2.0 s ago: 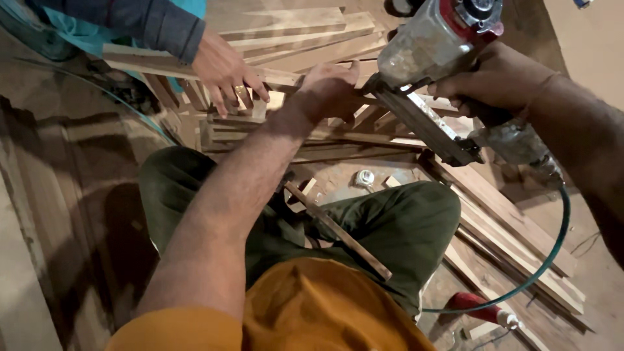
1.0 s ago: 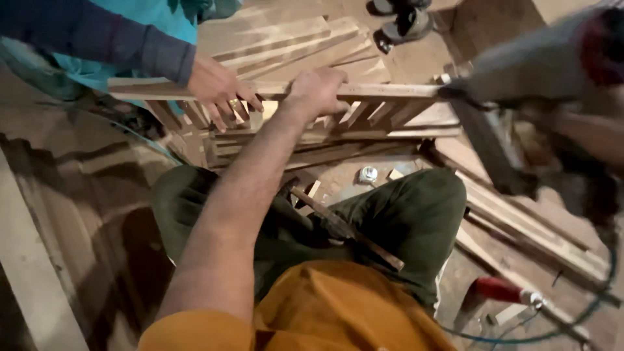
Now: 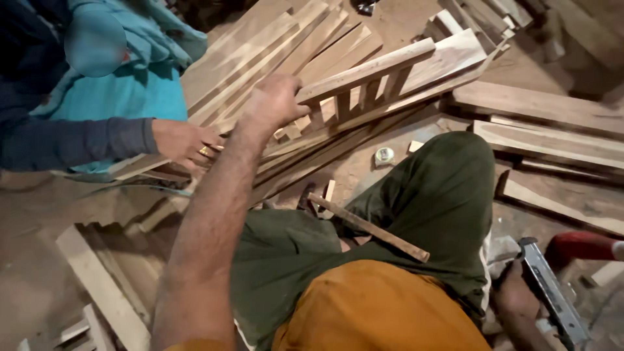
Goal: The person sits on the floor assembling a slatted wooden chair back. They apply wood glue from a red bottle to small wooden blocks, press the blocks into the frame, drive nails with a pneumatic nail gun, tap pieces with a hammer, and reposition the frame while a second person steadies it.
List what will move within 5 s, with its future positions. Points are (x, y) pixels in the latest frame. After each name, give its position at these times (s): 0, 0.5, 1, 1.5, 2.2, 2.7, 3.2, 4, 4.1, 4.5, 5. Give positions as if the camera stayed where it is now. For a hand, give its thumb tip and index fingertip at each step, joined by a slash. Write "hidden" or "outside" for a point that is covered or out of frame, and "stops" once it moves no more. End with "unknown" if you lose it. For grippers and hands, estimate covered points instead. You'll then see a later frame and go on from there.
pneumatic nail gun: (534, 288) (507, 293) stops
wooden-handled hammer: (359, 223) (359, 223) (348, 212) (396, 185) (455, 53) (437, 64) (462, 52) (448, 9) (403, 85) (409, 57) (372, 93)
slatted wooden frame: (283, 115) (284, 115) (279, 115) (276, 115) (284, 102) stops
left hand: (308, 111)/(299, 96) (319, 108)/(304, 86) (311, 111)/(298, 82) (301, 111)/(289, 91) (312, 100)/(298, 83) (312, 100)/(299, 82) (309, 100)/(296, 80) (307, 103)/(297, 84) (307, 104)/(296, 87) (305, 100)/(298, 83) (301, 102)/(295, 80)
right hand: (490, 273)/(516, 265) (501, 242)/(516, 228) (345, 221)/(345, 210) (410, 216)/(405, 186) (474, 87)/(472, 50) (460, 98)/(449, 67) (480, 82)/(468, 51) (441, 90)/(448, 44) (429, 107)/(423, 67) (428, 97)/(428, 57) (404, 125)/(382, 89)

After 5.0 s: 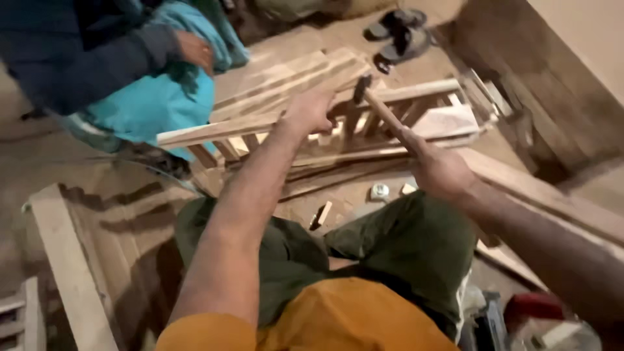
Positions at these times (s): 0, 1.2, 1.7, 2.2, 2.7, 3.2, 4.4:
wooden-handled hammer: (398, 129) (395, 92) (349, 135) (321, 140) (315, 121) (294, 139) (261, 139)
left hand: (327, 125)/(327, 106) (299, 132)/(290, 112) (277, 138)/(274, 107) (272, 135)/(268, 114) (250, 143)/(239, 115) (248, 142)/(244, 121) (206, 155)/(196, 128)
right hand: (416, 161)/(404, 128) (387, 137)/(387, 102) (372, 165)/(359, 129) (349, 161)/(326, 127) (347, 153)/(330, 116) (326, 164)/(302, 132) (299, 162)/(271, 128)

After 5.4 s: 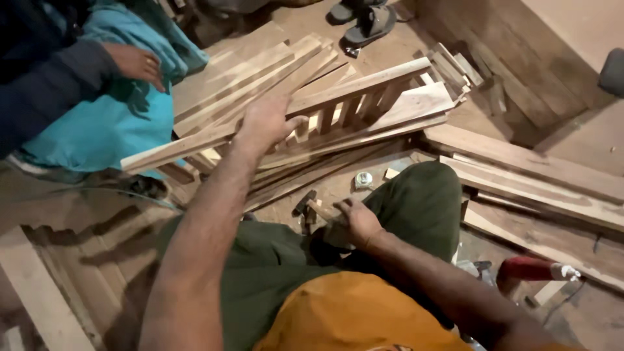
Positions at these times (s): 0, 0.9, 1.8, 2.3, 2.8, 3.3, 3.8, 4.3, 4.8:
wooden-handled hammer: (341, 220) (353, 235) stops
slatted wooden frame: (283, 119) (264, 106) (318, 130) (311, 125) (313, 124) (307, 124) (319, 120) (312, 121) (312, 121)
left hand: (303, 122)/(287, 103) (246, 130)/(241, 130) (301, 144)/(303, 147) (303, 149)/(307, 150) (278, 126)/(259, 92) (261, 116)/(239, 89) (237, 110)/(217, 91) (236, 156)/(227, 159) (261, 198)/(260, 197)
right hand: (333, 223)/(335, 206) (395, 129)/(404, 116) (420, 80)/(424, 71) (413, 74)/(427, 61) (411, 77)/(427, 67) (423, 129)/(429, 135) (417, 143)/(423, 143) (409, 143)/(415, 144) (474, 187)/(473, 192)

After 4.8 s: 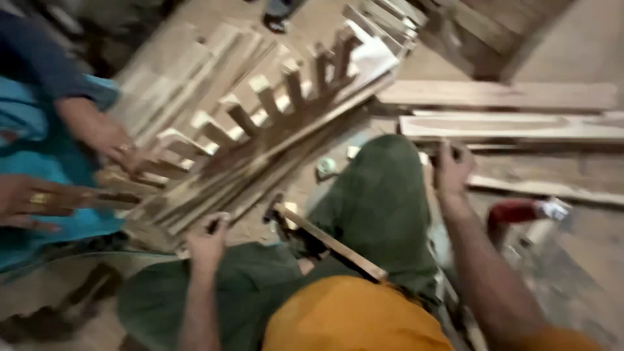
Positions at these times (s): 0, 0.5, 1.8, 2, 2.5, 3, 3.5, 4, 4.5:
long two-tone wooden plank: (546, 178) (546, 178) (601, 166) (622, 146) hidden (590, 199) outside (511, 144) (404, 92)
left hand: (225, 218)/(224, 217) (233, 219)/(231, 213) (212, 208)/(210, 218) (213, 202)/(211, 208) (428, 215)/(432, 175) (409, 250)/(434, 224) (355, 253)/(359, 208) (353, 276)/(322, 213) (288, 255)/(249, 223)
right hand: (441, 141)/(441, 146) (423, 184)/(425, 187) (447, 173)/(448, 156) (461, 162)/(475, 125) (424, 204)/(466, 176) (541, 189)/(500, 182) (587, 180)/(518, 144) (590, 108)/(525, 83) (494, 157)/(502, 120)

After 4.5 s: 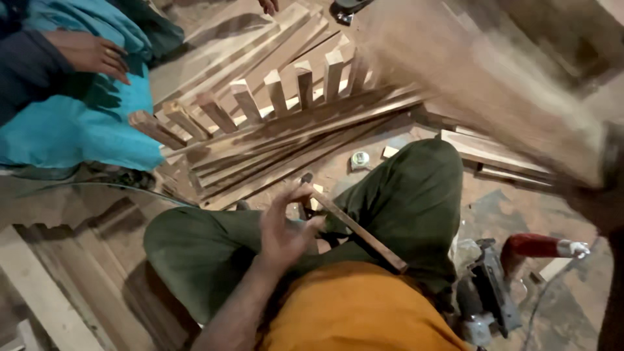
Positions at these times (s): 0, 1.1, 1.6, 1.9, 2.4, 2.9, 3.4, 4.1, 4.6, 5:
slatted wooden frame: (278, 109) (278, 109) (278, 109) (302, 83) (293, 87) (292, 91) (292, 92) (303, 90) (296, 92) (303, 91)
long two-tone wooden plank: (487, 88) (360, 208) (341, 213) stops
red glue bottle: (534, 247) hidden hidden hidden outside (136, 11) (151, 24) outside (198, 19) outside
left hand: (327, 220)/(299, 181) (278, 263)/(266, 210) (162, 160)/(120, 140) (180, 144)/(137, 121) (180, 135)/(149, 120) (180, 138)/(166, 130) (182, 136)/(163, 127) (183, 136)/(165, 128) (184, 134)/(162, 123) (184, 136)/(166, 128)

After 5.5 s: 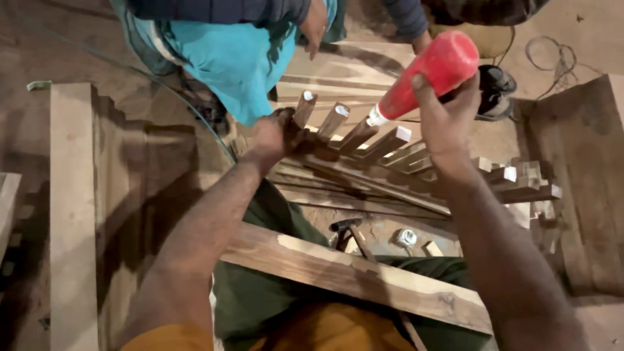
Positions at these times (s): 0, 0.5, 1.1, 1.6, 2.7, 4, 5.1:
red glue bottle: (427, 77) (478, 80) (463, 97) (509, 109) (529, 125) (560, 148) outside
left hand: (307, 133)/(294, 110) (304, 132)/(291, 116) (302, 131)/(287, 113) (303, 133)/(285, 115) (299, 132)/(284, 120) (301, 133)/(287, 116) (300, 135)/(289, 112)
right hand: (416, 78)/(443, 57) (475, 75)/(499, 63) (455, 95)/(488, 81) (508, 100)/(535, 90) (522, 121)/(551, 116) (558, 142)/(591, 138) outside

